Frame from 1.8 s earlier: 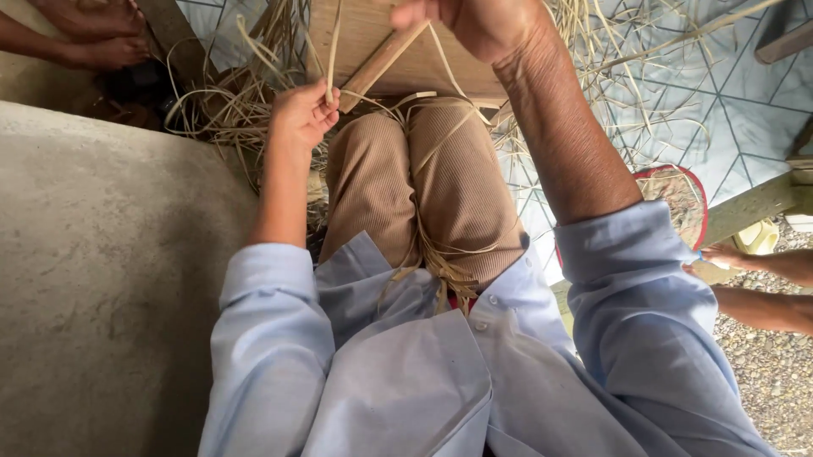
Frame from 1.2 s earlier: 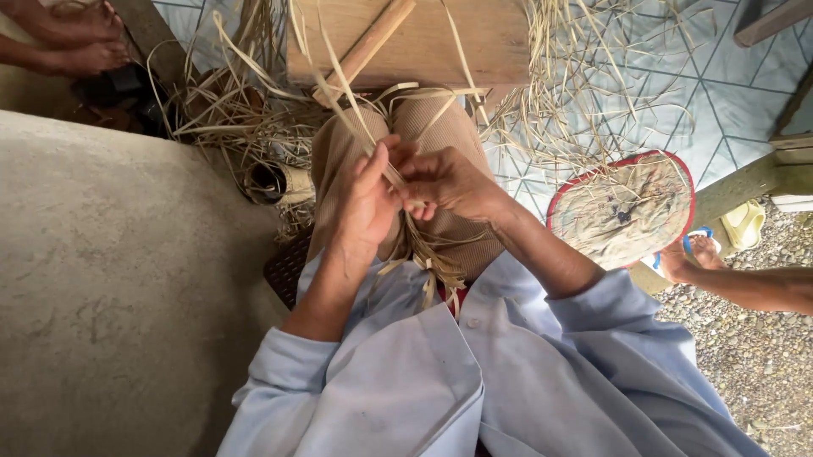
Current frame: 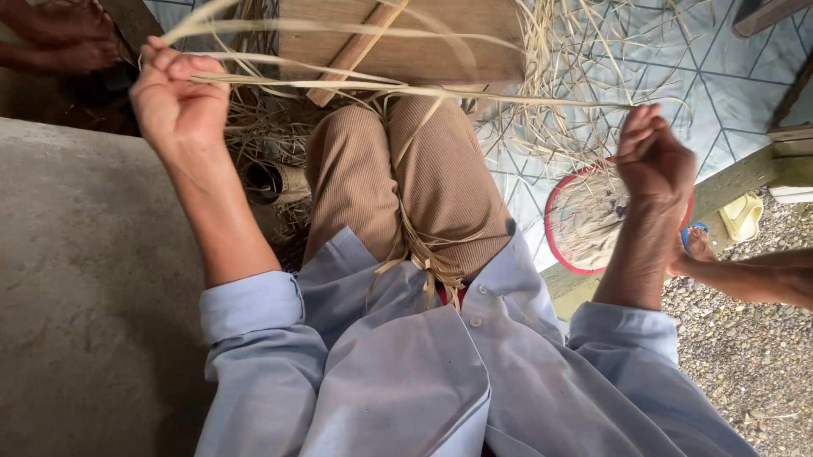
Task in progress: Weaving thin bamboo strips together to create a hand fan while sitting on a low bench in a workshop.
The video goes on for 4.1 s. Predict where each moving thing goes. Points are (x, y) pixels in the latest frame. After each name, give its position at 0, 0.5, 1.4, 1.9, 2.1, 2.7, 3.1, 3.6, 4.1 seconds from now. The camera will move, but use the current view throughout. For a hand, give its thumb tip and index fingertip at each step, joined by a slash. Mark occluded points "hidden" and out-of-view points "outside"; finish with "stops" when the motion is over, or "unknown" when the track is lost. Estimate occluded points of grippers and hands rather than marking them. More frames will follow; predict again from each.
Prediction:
flat wooden scraping stick: (358, 47) (358, 47) (358, 47) (358, 47) (358, 47) (358, 47) (375, 27) outside (289, 129)
bunch of thin bamboo strips: (343, 86) (419, 57) (356, 99) (328, 117) (323, 24) outside outside outside (384, 48)
left hand: (152, 41)/(148, 42) (358, 71)/(369, 78) unknown
right hand: (652, 123)/(663, 119) (506, 99)/(489, 98) (619, 91)/(613, 108) outside outside/(444, 2) outside/(469, 4) (457, 27)/(447, 39) outside (448, 124)/(443, 146)

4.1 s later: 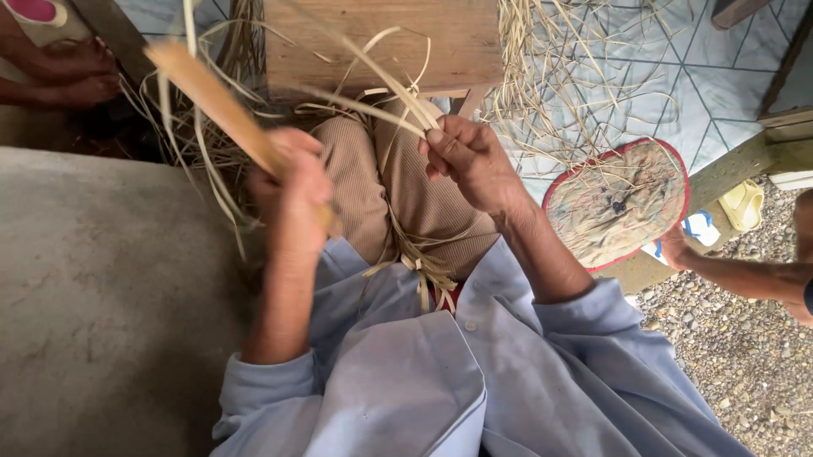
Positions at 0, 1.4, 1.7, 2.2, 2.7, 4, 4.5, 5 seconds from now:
flat wooden scraping stick: (248, 137) (388, 153) (376, 136) (422, 156) (375, 122) (437, 160) (305, 101) (347, 143)
bunch of thin bamboo strips: (362, 63) (283, 112) (283, 134) (303, 120) (302, 122) (327, 125) (342, 156) (386, 167)
left hand: (313, 150)/(316, 146) (421, 143)/(398, 170) (407, 123)/(363, 166) (449, 157)/(421, 169) (393, 103)/(386, 139) (453, 163)/(429, 173) (326, 89)/(316, 118) (388, 143)/(362, 175)
right hand: (428, 132)/(425, 153) (422, 185)/(443, 193) (412, 181)/(445, 199) (421, 179)/(434, 195) (408, 197)/(411, 227) (434, 194)/(438, 208) (457, 246)/(470, 269) (442, 201)/(455, 221)

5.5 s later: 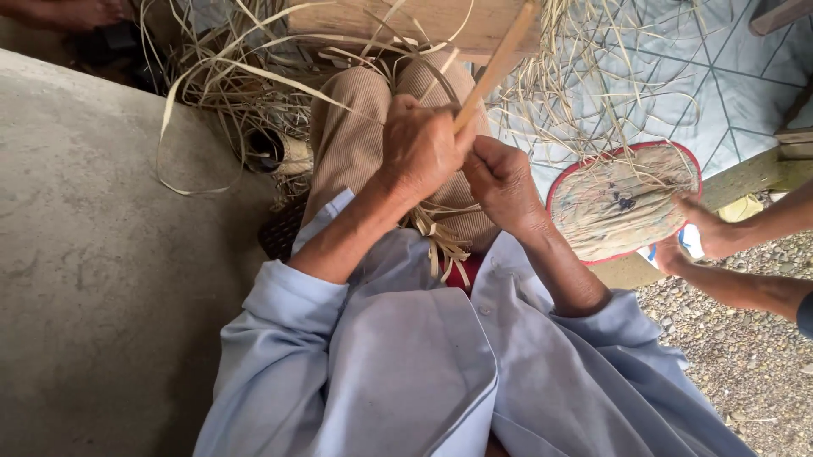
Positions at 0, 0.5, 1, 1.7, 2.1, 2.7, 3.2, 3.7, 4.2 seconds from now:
flat wooden scraping stick: (470, 107) (231, 29) (369, 202) (383, 65) (312, 18) (305, 24) (498, 101) (376, 35) (275, 30)
bunch of thin bamboo strips: (349, 83) (363, 129) (343, 84) (333, 77) (368, 91) (366, 94) (358, 73) (418, 131) (438, 139)
left hand: (482, 125)/(457, 133) (247, 24)/(241, 53) (436, 204)/(455, 161) (422, 53)/(406, 94) (332, 2)/(333, 26) (333, 3)/(320, 36) (506, 123)/(477, 143) (397, 38)/(387, 70) (296, 30)/(291, 61)
right hand: (468, 154)/(469, 180) (552, 222)/(538, 229) (473, 159)/(462, 187) (443, 147)/(446, 185) (436, 200)/(456, 236) (462, 186)/(477, 207) (479, 174)/(495, 209) (570, 334)/(554, 341) (680, 189)/(649, 210)

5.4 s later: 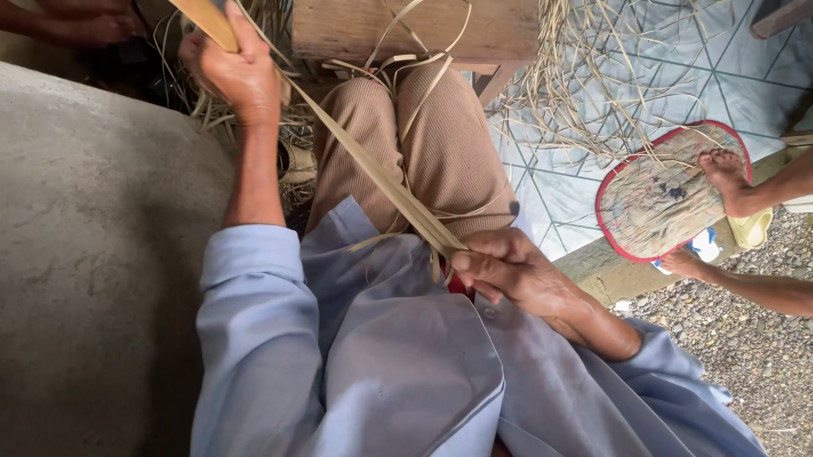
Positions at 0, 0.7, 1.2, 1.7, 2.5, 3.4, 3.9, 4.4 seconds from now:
flat wooden scraping stick: (224, 33) (492, 135) (354, 40) (391, 116) (269, 37) (513, 128) (405, 54) (302, 58)
bunch of thin bamboo strips: (337, 129) (371, 89) (390, 129) (453, 123) (353, 118) (387, 100) (436, 152) (410, 161)
left hand: (234, 10)/(254, 41) (501, 151)/(472, 161) (368, 41)/(363, 72) (432, 122)/(429, 113) (284, 14)/(296, 42) (521, 150)/(494, 158) (420, 56)/(409, 90) (321, 59)/(313, 88)
right hand: (452, 257)/(472, 288) (474, 181)/(486, 208) (504, 308)/(500, 313) (497, 154)/(495, 167) (454, 238)/(468, 267) (489, 186)/(502, 218) (570, 347)/(550, 345) (719, 361)/(667, 350)

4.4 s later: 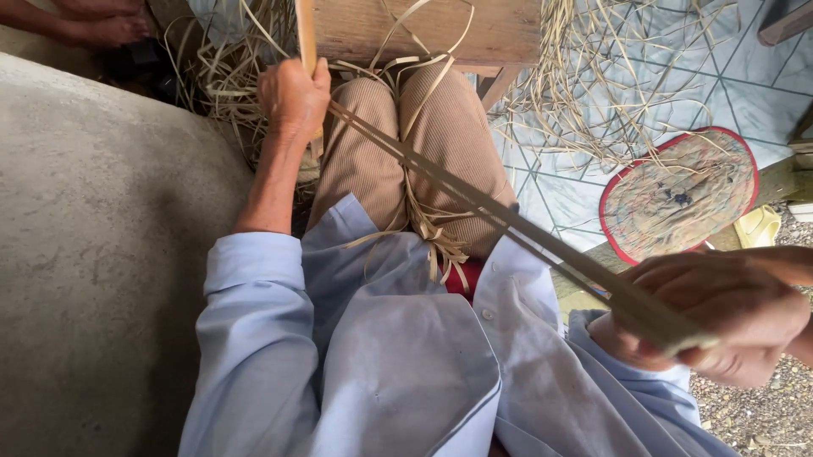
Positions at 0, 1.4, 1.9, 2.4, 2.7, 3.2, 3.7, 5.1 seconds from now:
flat wooden scraping stick: (309, 57) (387, 70) (252, 59) (397, 170) (382, 111) (265, 45) (320, 53) (446, 151)
bunch of thin bamboo strips: (413, 159) (411, 135) (352, 136) (350, 115) (326, 110) (356, 124) (385, 123) (371, 113)
left hand: (328, 58)/(319, 88) (400, 81)/(386, 111) (270, 64)/(263, 85) (452, 151)/(439, 123) (419, 110)/(399, 90) (275, 25)/(278, 52) (348, 39)/(336, 59) (483, 149)/(476, 132)
right hand: (715, 360)/(665, 349) (500, 200)/(501, 224) (560, 218)/(554, 237) (468, 144)/(464, 159) (438, 141)/(442, 162) (455, 211)/(467, 238) (465, 166)/(483, 187) (486, 147)/(500, 159)

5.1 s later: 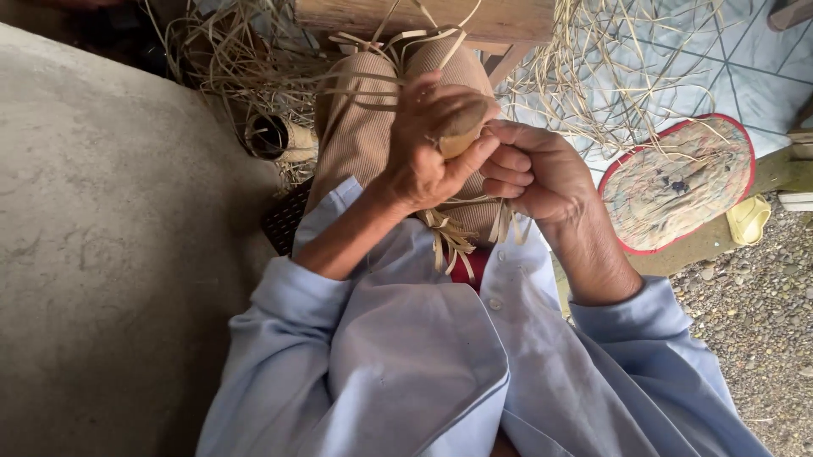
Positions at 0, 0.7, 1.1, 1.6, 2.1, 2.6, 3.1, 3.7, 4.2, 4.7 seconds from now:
flat wooden scraping stick: (455, 135) (261, 25) (496, 106) (370, 28) (314, 40) (470, 98) (426, 68) (246, 43) (374, 168) (297, 43)
bunch of thin bamboo strips: (375, 91) (350, 101) (369, 95) (401, 115) (406, 93) (358, 111) (434, 143) (350, 127) (357, 104) (380, 111)
left hand: (495, 134)/(487, 115) (281, 11)/(284, 49) (504, 132)/(465, 151) (388, 31)/(381, 69) (336, 47)/(327, 80) (483, 112)/(460, 128) (435, 86)/(418, 119) (269, 47)/(256, 67) (376, 133)/(398, 107) (333, 29)/(325, 43)
right hand: (495, 130)/(509, 144) (472, 189)/(482, 213) (483, 158)/(513, 181) (489, 247)/(487, 247) (662, 144)/(658, 153) (461, 154)/(475, 167) (469, 178)/(476, 201) (521, 213)/(524, 232) (456, 140)/(453, 158) (437, 175)/(442, 204)

